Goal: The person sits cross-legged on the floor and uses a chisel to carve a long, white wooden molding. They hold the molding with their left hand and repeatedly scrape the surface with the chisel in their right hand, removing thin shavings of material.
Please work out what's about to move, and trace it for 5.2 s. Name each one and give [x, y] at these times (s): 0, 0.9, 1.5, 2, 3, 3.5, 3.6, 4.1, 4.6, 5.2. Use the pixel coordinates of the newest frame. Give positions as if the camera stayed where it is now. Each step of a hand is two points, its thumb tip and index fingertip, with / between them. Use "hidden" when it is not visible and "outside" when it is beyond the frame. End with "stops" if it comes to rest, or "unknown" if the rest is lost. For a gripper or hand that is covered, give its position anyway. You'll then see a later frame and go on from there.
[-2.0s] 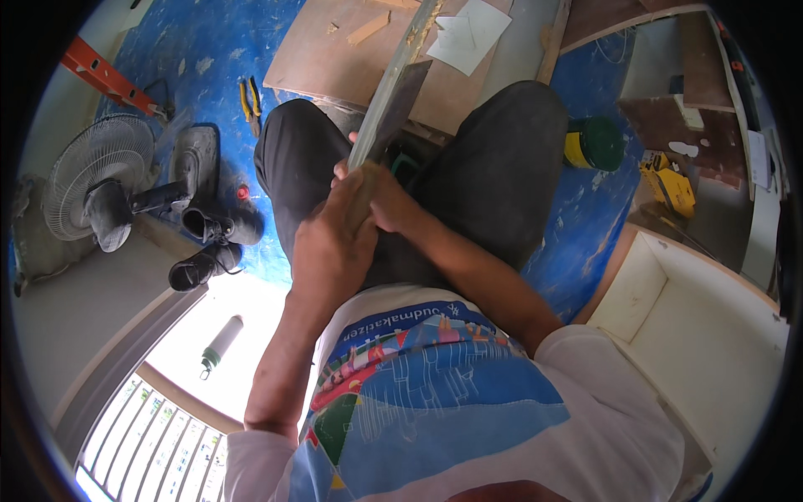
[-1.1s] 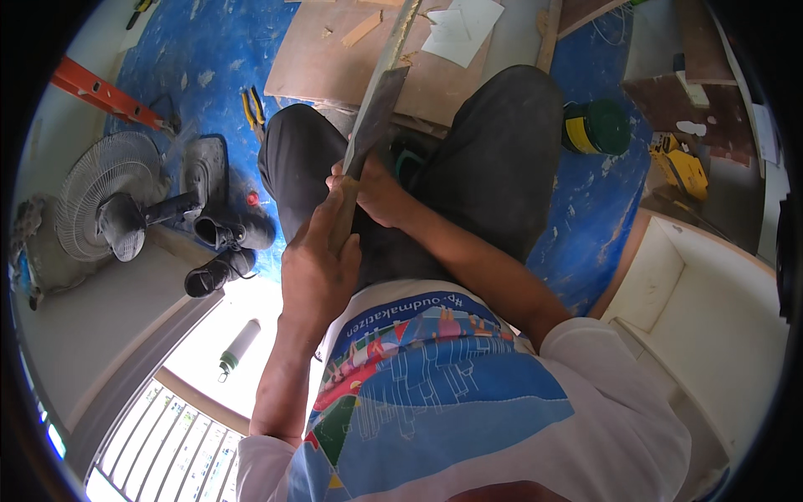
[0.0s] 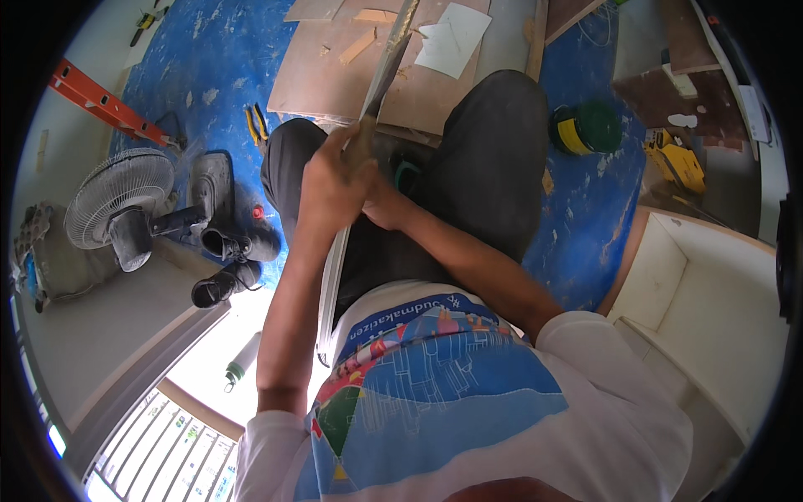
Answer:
long white molding strip: [368, 110] [360, 145] [362, 142] [363, 130] [365, 127] [372, 151] [371, 151] [369, 152] [369, 150] [358, 138]
wooden-handled scraper (chisel): [371, 110] [356, 191] [363, 182] [376, 128] [379, 127] [360, 147] [360, 151] [356, 162] [369, 126] [365, 164]
left hand: [369, 181]/[352, 142] [347, 266]/[328, 222] [361, 246]/[345, 202] [369, 200]/[358, 156] [373, 188]/[361, 147] [353, 204]/[348, 177] [355, 202]/[346, 175] [345, 217]/[335, 189] [358, 178]/[349, 157] [359, 224]/[343, 181]
right hand: [335, 189]/[335, 166] [345, 192]/[346, 147] [345, 184]/[347, 145] [348, 172]/[346, 145] [348, 177]/[339, 151] [349, 181]/[339, 154] [347, 182]/[338, 155] [347, 183]/[338, 155] [350, 192]/[338, 170] [338, 171]/[340, 161]

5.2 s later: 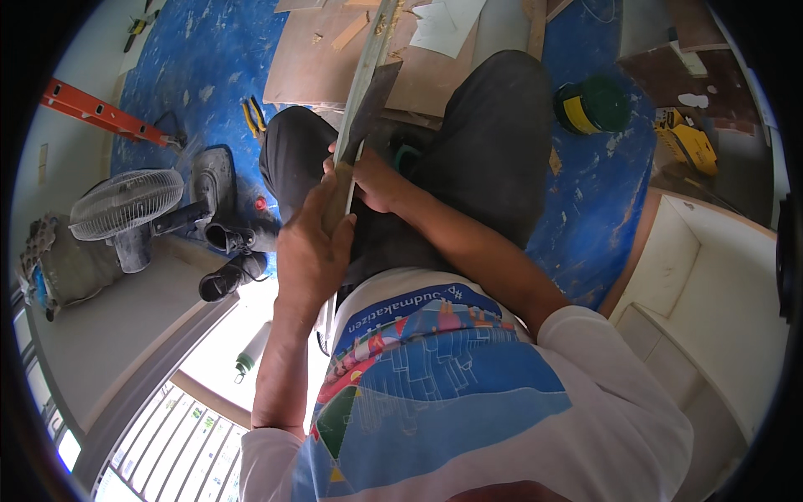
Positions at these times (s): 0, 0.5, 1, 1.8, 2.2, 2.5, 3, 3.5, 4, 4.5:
long white molding strip: [345, 125] [346, 123] [350, 125] [351, 122] [345, 128] [343, 134] [345, 134] [343, 135] [357, 139] [354, 140]
wooden-handled scraper (chisel): [349, 153] [358, 124] [360, 136] [368, 127] [344, 160] [350, 163] [356, 154] [345, 160] [350, 117] [336, 157]
left hand: [346, 216]/[327, 173] [352, 194]/[340, 147] [356, 196]/[342, 155] [357, 185]/[345, 146] [342, 228]/[322, 187] [348, 230]/[329, 193] [355, 217]/[343, 175] [341, 216]/[330, 190] [347, 165]/[335, 147] [326, 209]/[318, 186]
right hand: [326, 162]/[329, 150] [331, 160]/[328, 152] [333, 152]/[331, 152] [334, 157]/[330, 152] [330, 161]/[329, 150] [328, 165]/[329, 149] [330, 153]/[328, 151] [326, 163]/[325, 152] [334, 176]/[323, 165] [331, 174]/[325, 155]

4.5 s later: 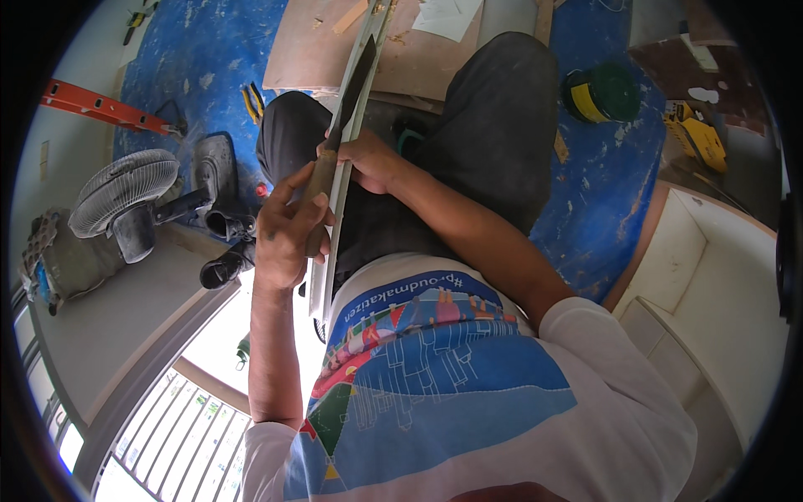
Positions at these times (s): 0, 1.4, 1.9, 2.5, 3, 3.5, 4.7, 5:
long white molding strip: [353, 123] [339, 119] [342, 110] [346, 115] [339, 118] [343, 114] [355, 117] [350, 121]
wooden-handled scraper (chisel): [333, 141] [342, 136] [358, 104] [356, 139] [348, 139] [357, 121] [342, 119] [332, 115]
left hand: [322, 195]/[315, 171] [338, 196]/[323, 155] [354, 168]/[340, 131] [350, 205]/[336, 165] [348, 206]/[334, 166] [353, 190]/[340, 149] [334, 176]/[321, 148] [317, 158]/[317, 140]
right hand: [330, 158]/[323, 139] [323, 143]/[327, 140] [325, 141]/[326, 132] [324, 149]/[329, 131] [326, 149]/[326, 129] [325, 138]/[327, 128] [324, 145]/[322, 137] [331, 156]/[318, 143]

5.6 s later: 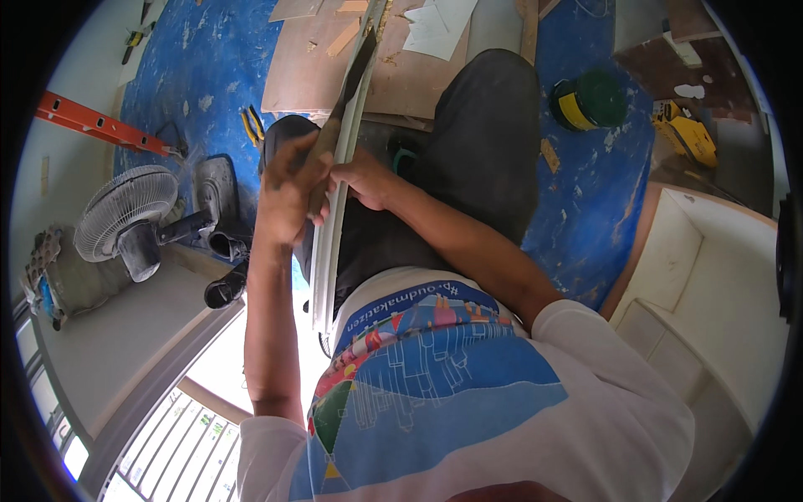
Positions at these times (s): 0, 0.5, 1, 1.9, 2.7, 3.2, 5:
long white molding strip: [349, 132] [342, 108] [344, 161] [341, 104] [342, 153] [339, 151] [343, 98]
wooden-handled scraper (chisel): [338, 112] [346, 133] [340, 127] [349, 126] [333, 130] [327, 134] [359, 100]
left hand: [328, 153]/[325, 141] [345, 191]/[328, 158] [340, 189]/[329, 149] [348, 189]/[341, 147] [322, 180]/[315, 160] [313, 185]/[307, 165] [359, 160]/[350, 121]
right hand: [331, 180]/[315, 164] [327, 113]/[332, 108] [327, 113]/[337, 103] [325, 119]/[339, 99] [335, 121]/[340, 98] [327, 120]/[341, 101] [331, 113]/[338, 100]

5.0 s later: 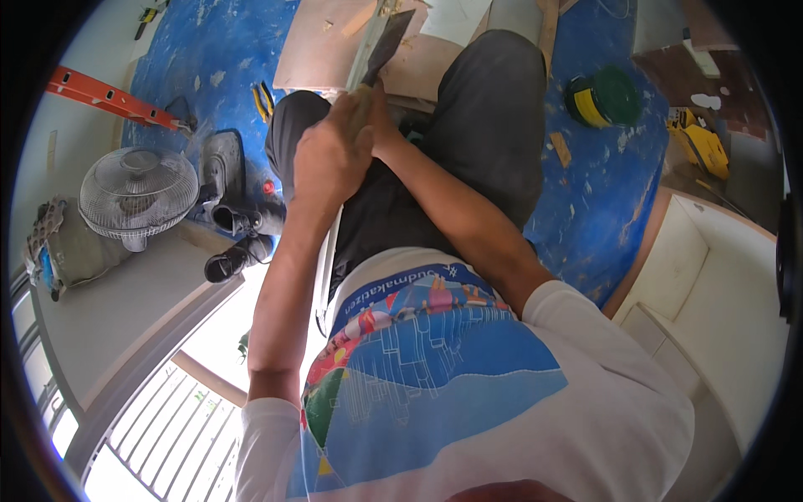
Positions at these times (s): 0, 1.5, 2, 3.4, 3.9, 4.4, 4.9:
long white molding strip: [354, 78] [354, 82] [354, 84] [351, 98] [346, 136] stops
wooden-handled scraper (chisel): [369, 78] [365, 97] [365, 93] [346, 128] [331, 122] [325, 125] [330, 114]
left hand: [365, 137]/[358, 98] [359, 159]/[358, 114] [363, 157]/[359, 114] [343, 183]/[324, 151] [313, 172]/[310, 153] [304, 172]/[305, 153] [314, 159]/[310, 143]
right hand: [341, 91]/[349, 80] [347, 92]/[351, 80] [369, 78]/[347, 81] [332, 108]/[352, 84] stops

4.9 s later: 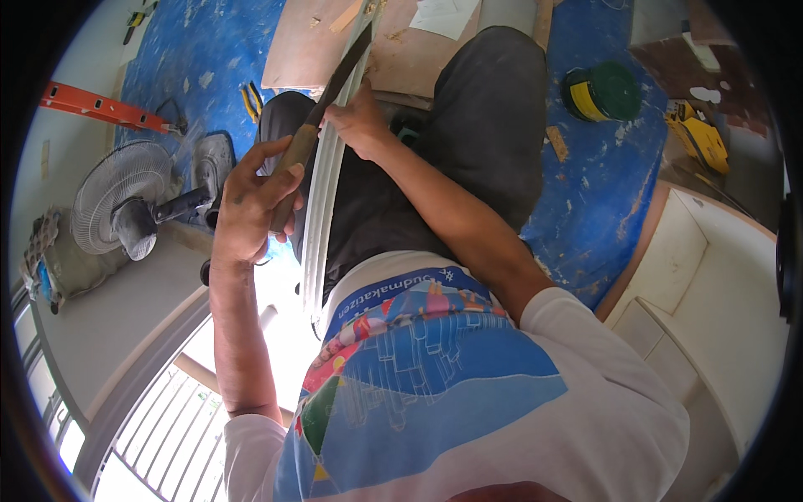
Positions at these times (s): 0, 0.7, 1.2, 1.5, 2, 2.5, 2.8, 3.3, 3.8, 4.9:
long white molding strip: [333, 141] [337, 143] [338, 151] [337, 153] [340, 89] [331, 144] [331, 139] [341, 140] [337, 138] [336, 86]
wooden-handled scraper (chisel): [315, 117] [327, 127] [333, 137] [334, 135] [351, 96] [319, 132] [310, 122] [332, 131] [323, 127] [335, 101]
left hand: [299, 166]/[295, 147] [320, 197]/[300, 160] [330, 204]/[312, 163] [331, 200]/[315, 161] [347, 163]/[328, 128] [311, 200]/[290, 168] [307, 196]/[283, 165] [325, 194]/[304, 167] [312, 178]/[300, 159] [334, 166]/[316, 137]
right hand: [322, 107]/[340, 86] [322, 106]/[340, 84] [318, 106]/[325, 99] [317, 106]/[326, 98] [322, 104]/[335, 83] [322, 105]/[340, 80] [323, 103]/[341, 82] [320, 108]/[339, 82] [319, 107]/[343, 79] [323, 109]/[347, 80]

